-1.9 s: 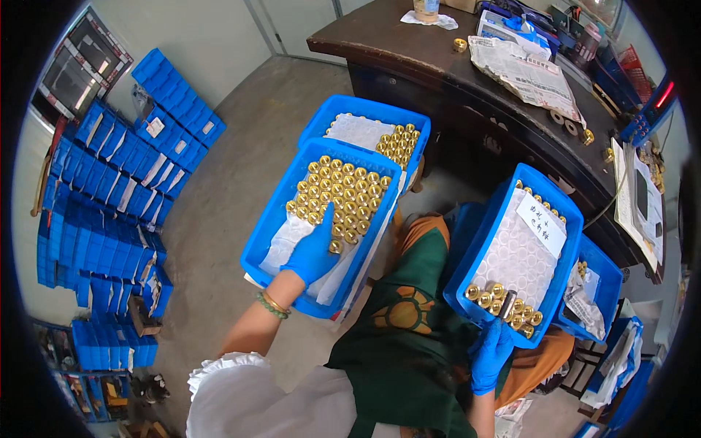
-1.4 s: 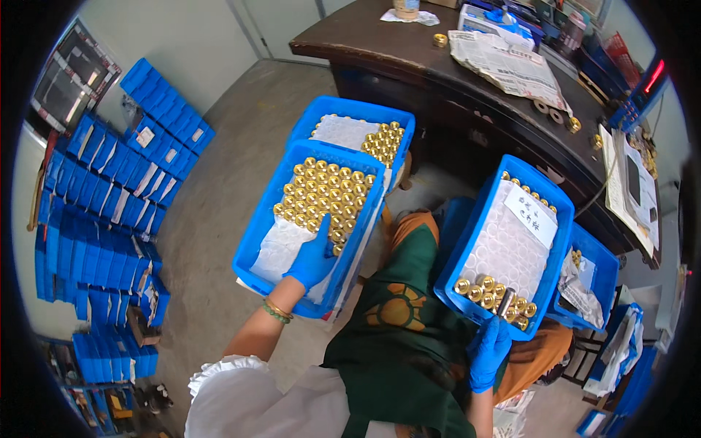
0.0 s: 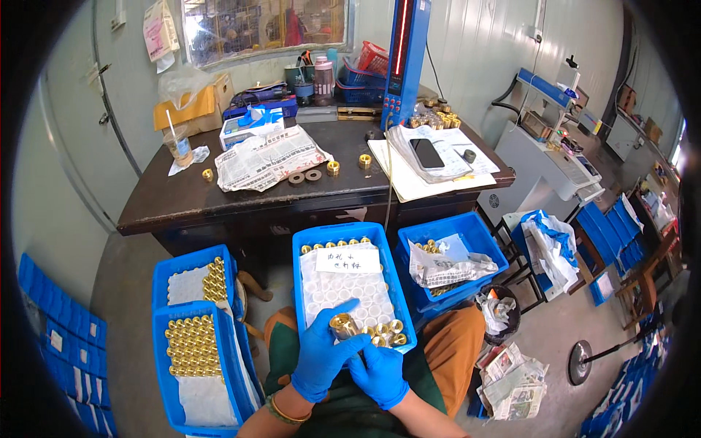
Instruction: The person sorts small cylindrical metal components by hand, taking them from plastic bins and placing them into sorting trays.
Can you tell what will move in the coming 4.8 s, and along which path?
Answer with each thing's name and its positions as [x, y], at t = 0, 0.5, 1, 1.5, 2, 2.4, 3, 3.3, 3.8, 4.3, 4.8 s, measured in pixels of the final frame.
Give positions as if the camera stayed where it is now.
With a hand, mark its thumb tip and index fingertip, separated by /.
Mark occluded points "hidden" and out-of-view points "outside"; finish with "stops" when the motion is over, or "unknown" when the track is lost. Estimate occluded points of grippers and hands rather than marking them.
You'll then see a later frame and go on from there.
steel gauge probe: hidden hidden hidden [334, 348] [336, 348] [346, 341] [342, 353] [341, 366] [357, 331] [367, 335] [358, 340]
brass cylindrical fitting: [344, 326] [369, 341] [370, 347] [309, 300] [271, 323] [197, 360] hidden hidden hidden hidden hidden
brass cylindrical fitting: [355, 334] [355, 334] [355, 334] [355, 334] [355, 334] [355, 334] [355, 334] [352, 327] [347, 313] [357, 321] [374, 338]
left hand: [361, 337]/[353, 310] [365, 347]/[371, 317] [378, 360]/[362, 313] [307, 313]/[319, 295] [284, 334]/[251, 304] [213, 366]/[194, 342] [238, 362]/[229, 340] [356, 335]/[350, 328] [349, 319]/[355, 306] [365, 336]/[355, 310] [374, 351]/[361, 313]
right hand: [349, 353]/[358, 354] [355, 365]/[358, 346] [357, 369]/[356, 355] [337, 365]/[341, 365] [337, 367]/[340, 371] [350, 359]/[351, 369] [344, 371]/[347, 373] [345, 383]/[351, 387] [358, 354]/[357, 363] [349, 353]/[356, 352] [360, 363]/[359, 349]

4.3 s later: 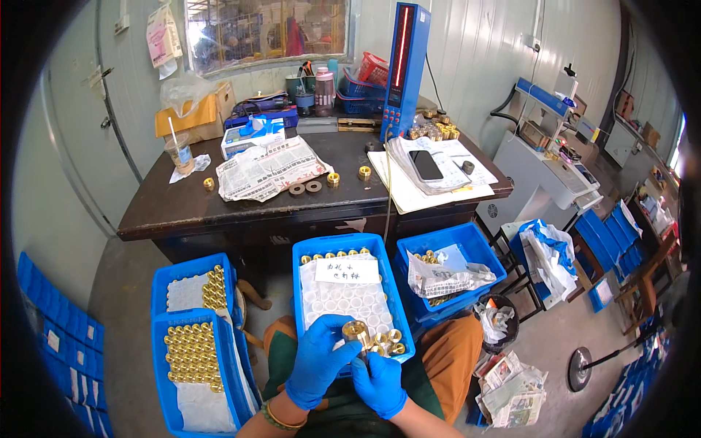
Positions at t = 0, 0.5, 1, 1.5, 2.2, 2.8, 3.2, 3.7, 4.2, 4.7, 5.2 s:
steel gauge probe: [365, 345] [355, 350] [347, 354] [339, 358] [352, 353] [361, 366] [360, 344] hidden hidden hidden [332, 359]
brass cylindrical fitting: [355, 332] [372, 349] [365, 341] [280, 329] hidden hidden hidden hidden hidden hidden hidden
brass cylindrical fitting: [361, 342] [361, 342] [361, 342] [361, 342] [361, 342] [356, 334] [352, 326] [352, 339] [370, 349] [363, 351] [278, 328]
left hand: [363, 347]/[353, 321] [372, 360]/[359, 324] [364, 351]/[351, 314] [282, 340]/[275, 322] [208, 389]/[184, 365] [370, 341]/[361, 333] [358, 336]/[362, 319] [365, 352]/[358, 328] [373, 364]/[361, 326] [364, 363]/[344, 320] [279, 335]/[279, 318]
right hand: [347, 363]/[354, 362] [358, 372]/[357, 359] [355, 367]/[356, 352] [340, 377]/[341, 380] [353, 371]/[351, 376] [361, 385]/[365, 390] [359, 366]/[355, 374] [348, 366]/[357, 369] [354, 377]/[356, 359] [354, 375]/[352, 355] [333, 379]/[336, 381]

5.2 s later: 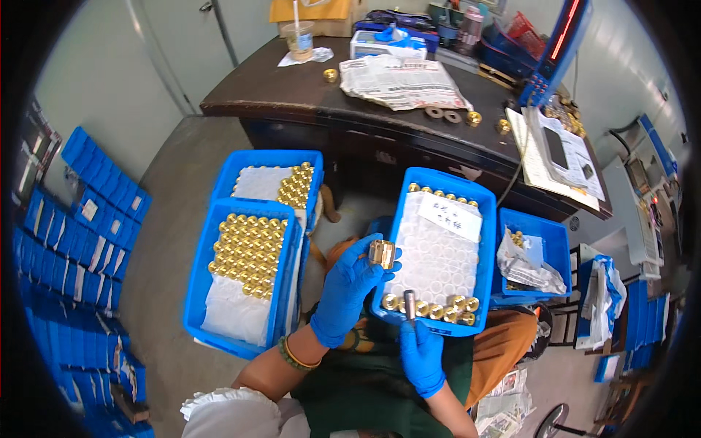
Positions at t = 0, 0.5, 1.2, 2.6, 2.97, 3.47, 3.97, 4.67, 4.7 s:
brass cylindrical fitting: [381, 254] [238, 277] hidden hidden hidden hidden hidden hidden hidden
brass cylindrical fitting: [458, 302] [458, 302] [458, 302] [483, 288] [495, 292] [494, 305] [448, 295] [451, 315] [451, 308]
left hand: [379, 263]/[381, 243] [244, 282]/[225, 243] [279, 268]/[272, 237] [483, 310]/[490, 275] [499, 312]/[508, 283] [490, 335]/[499, 279] [446, 311]/[442, 265] [447, 324]/[445, 269] [445, 320]/[443, 266]
right hand: [403, 328]/[402, 331] [414, 320]/[409, 328] [411, 332]/[411, 333] [457, 315]/[460, 313] [465, 320]/[462, 314] [455, 329]/[453, 324] [425, 322]/[426, 307] [421, 329]/[423, 313] [420, 326]/[419, 314]

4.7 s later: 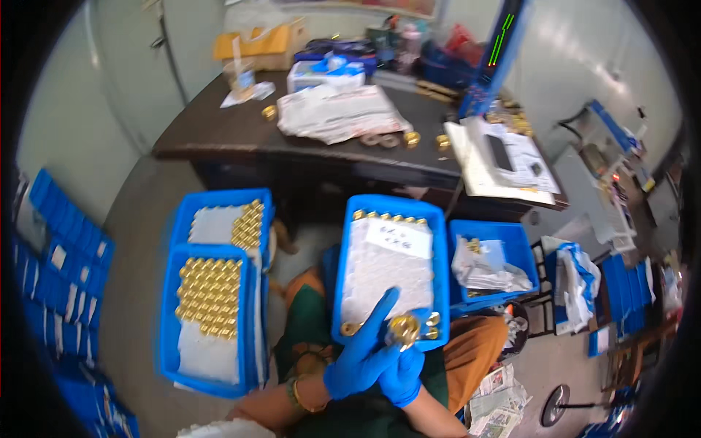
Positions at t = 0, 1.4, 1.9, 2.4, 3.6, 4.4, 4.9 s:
steel gauge probe: hidden [366, 335] [412, 344] [428, 308] hidden [367, 327] [346, 354]
brass cylindrical fitting: [433, 319] [433, 319] [429, 312] [440, 288] [446, 322] hidden hidden
left hand: [398, 342]/[391, 292] [360, 241]/[363, 229] [429, 319]/[436, 304] [441, 302]/[446, 281] [447, 339]/[445, 297] [195, 326]/[178, 297] [283, 308]/[280, 285]
right hand: [380, 349]/[377, 338] [366, 352]/[367, 356] [409, 363]/[403, 367] [422, 328]/[413, 338] [414, 347]/[416, 340] [367, 349]/[368, 352] [349, 374]/[356, 375]

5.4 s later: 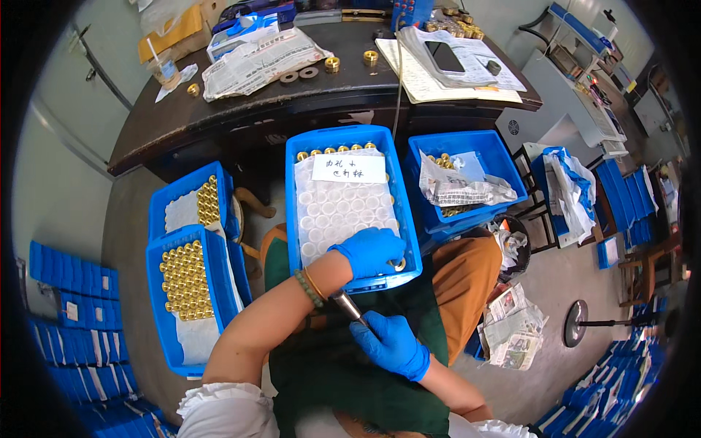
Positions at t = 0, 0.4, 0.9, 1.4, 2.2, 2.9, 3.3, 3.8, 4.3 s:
steel gauge probe: [348, 307] [369, 267] [386, 254] hidden hidden [331, 267] [339, 271] [317, 319] [323, 285]
brass cylindrical fitting: [398, 263] [373, 215] [373, 226] [395, 225] [405, 246] [169, 311] hidden hidden hidden
brass cylindrical fitting: [310, 276] [310, 276] [310, 276] [310, 276] [310, 276] [310, 276] [310, 276] [311, 255] [312, 227]
left hand: [396, 268]/[400, 260] [378, 231]/[383, 204] [379, 245]/[381, 210] [408, 247]/[395, 208] [422, 285]/[399, 215] [178, 310]/[161, 289] [176, 313]/[155, 295] [315, 280]/[311, 275] [319, 244]/[315, 207]
right hand: [353, 331]/[360, 333] [371, 295]/[370, 300] [377, 269]/[382, 277] [388, 263]/[386, 250] [379, 278]/[380, 274] [336, 293]/[335, 293] [342, 298]/[343, 297] [321, 339]/[332, 340] [332, 308]/[333, 306]

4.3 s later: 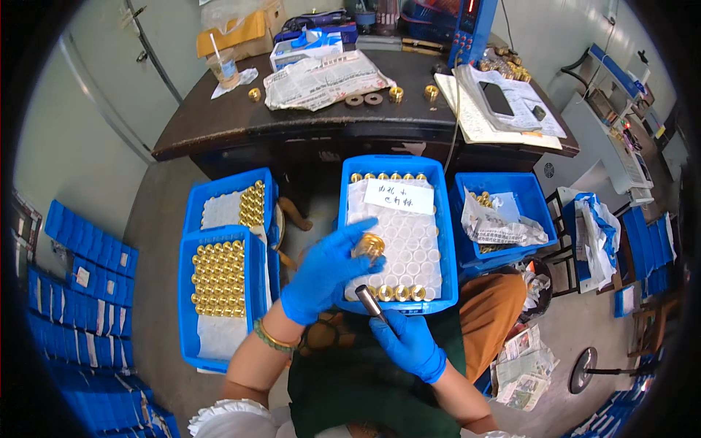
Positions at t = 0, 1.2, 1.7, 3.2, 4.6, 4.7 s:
steel gauge probe: [369, 302] hidden hidden [343, 326] [372, 305] [389, 291]
brass cylindrical fitting: [369, 246] [432, 277] [416, 279] [251, 298] [242, 321] [242, 321]
brass cylindrical fitting: [370, 292] [370, 292] [370, 292] [370, 292] [382, 264] [387, 266]
left hand: [376, 264]/[374, 228] [425, 290]/[424, 249] [417, 292]/[407, 240] [264, 315]/[245, 286] [380, 272]/[383, 253] [384, 276]/[389, 252]
right hand: [375, 324]/[376, 323] [408, 307]/[407, 293] [397, 308]/[398, 294] [347, 341]/[357, 344] [378, 329]/[382, 329] [382, 316]/[380, 317]

